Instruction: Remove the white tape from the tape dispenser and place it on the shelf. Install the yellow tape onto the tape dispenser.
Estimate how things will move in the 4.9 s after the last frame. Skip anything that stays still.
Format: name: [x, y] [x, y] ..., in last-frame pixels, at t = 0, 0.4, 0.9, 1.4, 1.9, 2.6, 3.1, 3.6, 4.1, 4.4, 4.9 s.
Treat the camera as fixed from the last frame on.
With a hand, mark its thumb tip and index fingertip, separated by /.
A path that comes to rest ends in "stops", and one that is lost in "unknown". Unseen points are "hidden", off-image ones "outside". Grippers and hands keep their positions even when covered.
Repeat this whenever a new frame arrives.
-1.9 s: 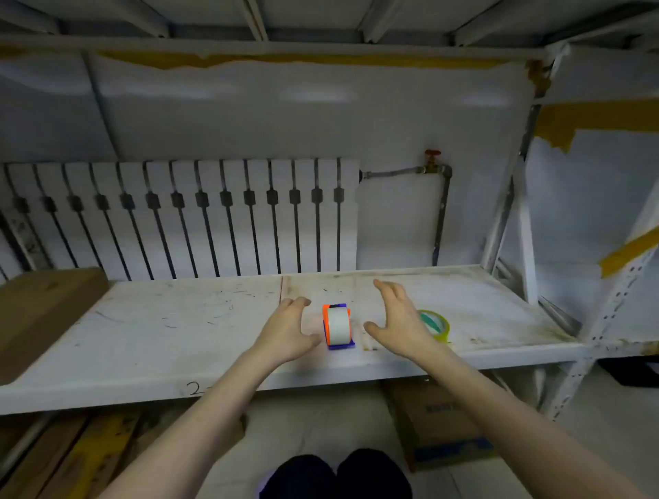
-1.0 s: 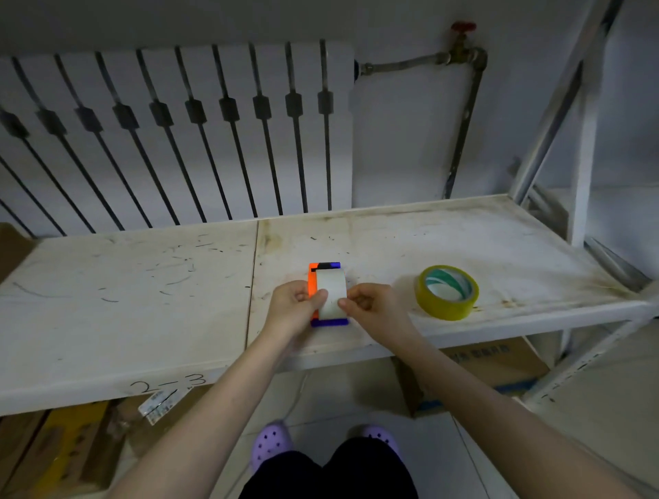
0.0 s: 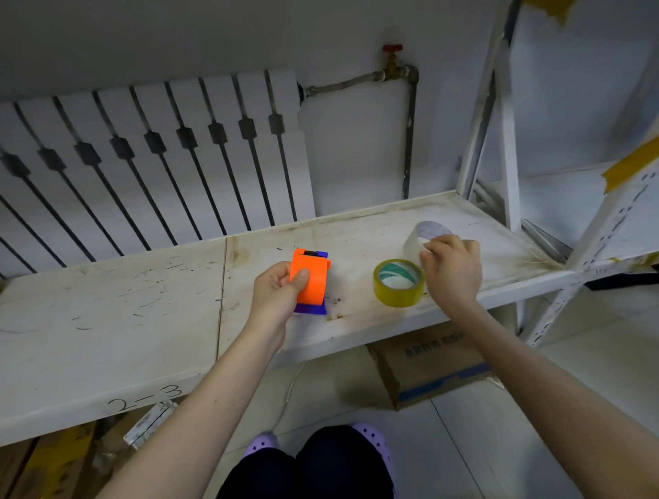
orange and blue tape dispenser: [310, 282] [314, 278] [299, 285] [284, 272] [257, 275] [254, 295] [264, 302] [274, 306] [296, 315] [295, 321] [304, 318]
white tape roll: [426, 243] [454, 263] stops
yellow tape roll: [398, 282] [398, 282] [396, 278] [334, 253] [288, 280] [257, 306] [282, 313] [289, 317] [294, 320] [292, 325] [295, 327]
left hand: [305, 266]/[309, 265] [310, 266]/[312, 265] [294, 274]/[297, 273] [282, 279]/[286, 274] [267, 286]/[271, 281] [258, 305]/[262, 292] [287, 336]/[284, 302] [288, 350]/[296, 313] [291, 352]/[299, 312] [285, 343]/[297, 325] [291, 310]/[295, 311]
right hand: [429, 250]/[428, 248] [460, 273]/[455, 261] [388, 286]/[389, 291] [360, 244]/[342, 258] [310, 272]/[292, 282] [294, 293]/[279, 272] [281, 292]/[284, 269] [278, 321]/[282, 271] [291, 314]/[301, 279] [286, 329]/[284, 296] [289, 330]/[296, 291]

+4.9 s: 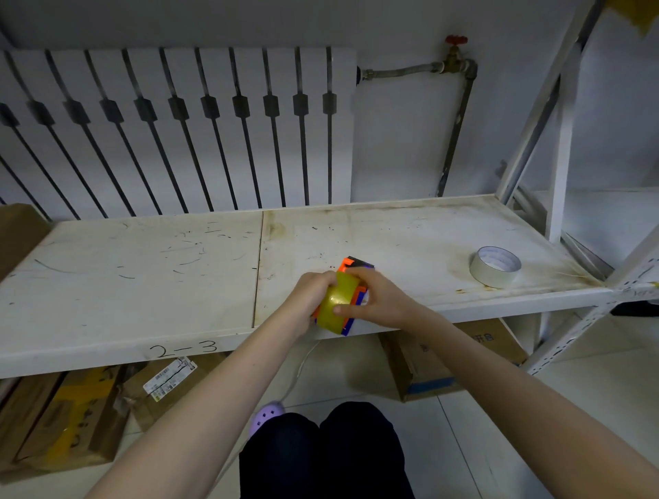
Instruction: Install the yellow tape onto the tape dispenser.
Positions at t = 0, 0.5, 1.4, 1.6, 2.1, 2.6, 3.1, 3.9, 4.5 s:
left hand: [336, 286]/[339, 288] [325, 295]/[332, 289] [327, 296]/[330, 290] [331, 301]/[336, 293] [326, 301]/[330, 299] [347, 290]/[345, 283] [333, 286]/[332, 286] [328, 301]/[341, 297] [324, 292]/[330, 290]
right hand: [332, 304]/[340, 269] [327, 296]/[333, 266] [332, 315]/[336, 265] [332, 312]/[336, 263] [331, 324]/[338, 271] [328, 326]/[336, 276] [332, 312]/[345, 260] [332, 322]/[338, 267] [334, 315]/[342, 264]

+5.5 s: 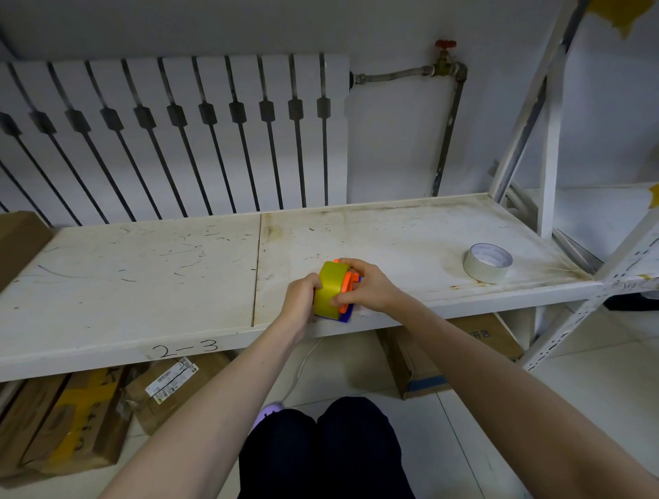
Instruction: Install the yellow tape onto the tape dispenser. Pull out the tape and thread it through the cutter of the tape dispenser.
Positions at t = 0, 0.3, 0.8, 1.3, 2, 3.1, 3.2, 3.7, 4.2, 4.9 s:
orange and blue tape dispenser: [343, 291] [342, 292] [343, 291] [342, 292] [343, 293] [339, 295] [339, 295] [333, 299] [328, 298] [333, 314]
yellow tape roll: [331, 290] [330, 289] [331, 290] [330, 290] [330, 290] [332, 292] [332, 294] [337, 305] [331, 304] [323, 304]
left hand: [319, 286]/[322, 288] [321, 290]/[330, 288] [322, 298]/[336, 289] [317, 287]/[326, 286] [318, 288]/[324, 288] [330, 309]/[342, 293] [332, 307]/[339, 291] [335, 306]/[336, 297] [333, 298]/[327, 303] [337, 315]/[318, 286]
right hand: [330, 304]/[338, 264] [325, 318]/[331, 258] [326, 314]/[330, 259] [325, 312]/[331, 259] [325, 311]/[333, 259] [330, 308]/[335, 260] [330, 305]/[337, 257] [339, 275]/[336, 274] [341, 284]/[340, 284] [332, 270]/[341, 253]

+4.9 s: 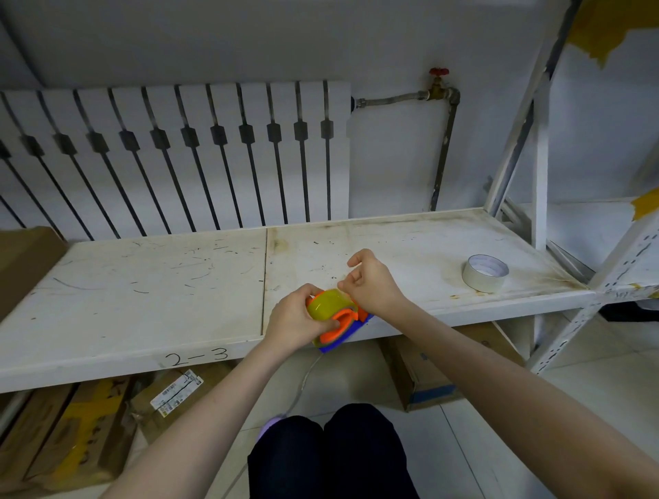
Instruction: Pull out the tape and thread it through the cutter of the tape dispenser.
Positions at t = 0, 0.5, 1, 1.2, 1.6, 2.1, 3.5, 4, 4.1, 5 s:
orange and blue tape dispenser: [340, 321] [336, 324] [339, 323] [336, 323] [335, 322] [335, 323] [300, 307] [308, 303] stops
yellow tape roll: [331, 312] [327, 316] [322, 317] [318, 316] [319, 315] [319, 316] [284, 298] [274, 296] stops
left hand: [344, 322]/[325, 295] [341, 331]/[327, 301] [328, 337]/[319, 303] [320, 334]/[317, 301] [320, 323]/[312, 279] [320, 322]/[314, 280] [290, 297]/[281, 253] [309, 301]/[317, 297] stops
right hand: [339, 279]/[347, 264] [313, 266]/[311, 247] [370, 259]/[378, 246] [380, 272]/[390, 262] [388, 274]/[390, 268] [356, 237]/[358, 232] [379, 277]/[386, 274] [375, 284]/[386, 277] [374, 284]/[386, 277] [372, 295]/[377, 282]

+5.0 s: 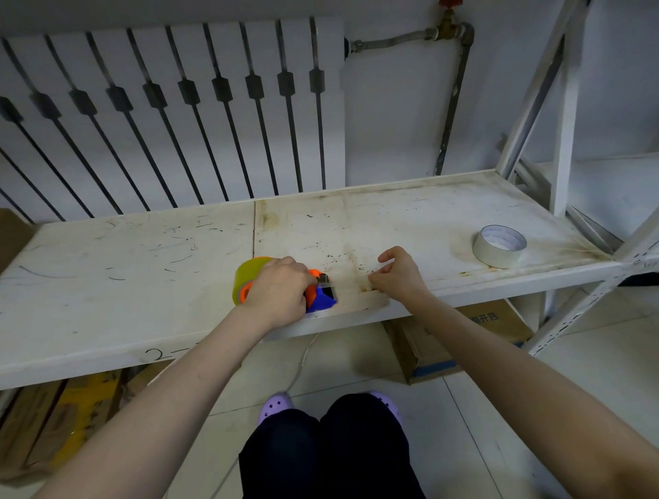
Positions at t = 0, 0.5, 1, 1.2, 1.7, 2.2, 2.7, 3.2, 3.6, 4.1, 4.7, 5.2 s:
orange and blue tape dispenser: [299, 290] [298, 290] [298, 289] [297, 288] [297, 285] [298, 283] [305, 290] [310, 291] [309, 290] [309, 282] [311, 280] [316, 275]
yellow tape roll: [257, 282] [258, 281] [260, 283] [260, 283] [260, 283] [255, 282] [264, 280] [270, 279] [266, 279] [253, 276] [251, 278] [298, 282]
left hand: [300, 291]/[314, 283] [302, 293]/[310, 284] [301, 292]/[309, 273] [302, 291]/[307, 275] [306, 291]/[305, 287] [291, 302]/[309, 266] [340, 295]/[317, 274] [338, 297]/[324, 274] [339, 299]/[322, 273] [333, 290]/[319, 258] [334, 294]/[320, 260] [331, 286]/[316, 249]
right hand: [373, 276]/[379, 261] [370, 276]/[374, 259] [373, 254]/[374, 240] [369, 258]/[370, 243] [362, 256]/[361, 240] [364, 250]/[368, 230] [376, 254]/[377, 240] [389, 253]/[387, 237] [389, 278]/[392, 265] [385, 233]/[389, 217] [386, 257]/[399, 244] [382, 248]/[396, 239]

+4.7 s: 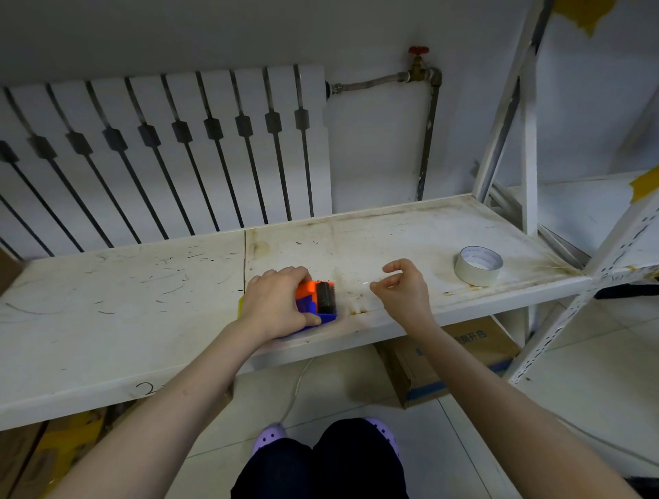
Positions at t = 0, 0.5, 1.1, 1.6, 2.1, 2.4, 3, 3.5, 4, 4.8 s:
orange and blue tape dispenser: [301, 306] [305, 301] [310, 303] [309, 304] [307, 302] [306, 301] [298, 303] [287, 299] [292, 294] [427, 256]
yellow tape roll: [243, 307] [288, 308] [298, 315] [298, 316] [298, 316] [297, 316] [290, 318] [285, 319] [287, 314] [423, 275]
left hand: [323, 318]/[309, 286] [320, 311]/[305, 276] [324, 308]/[309, 275] [320, 308]/[308, 274] [317, 304]/[305, 271] [314, 303]/[304, 270] [303, 307]/[291, 272] [286, 294]/[270, 270] [292, 279]/[272, 268] [328, 254]/[312, 246]
right hand: [372, 281]/[384, 268] [367, 272]/[380, 263] [359, 278]/[371, 271] [333, 297]/[331, 302] [331, 284]/[329, 294] [326, 280]/[327, 295] [321, 300]/[320, 312] [312, 302]/[306, 296] [308, 298]/[308, 288] [405, 274]/[447, 245]

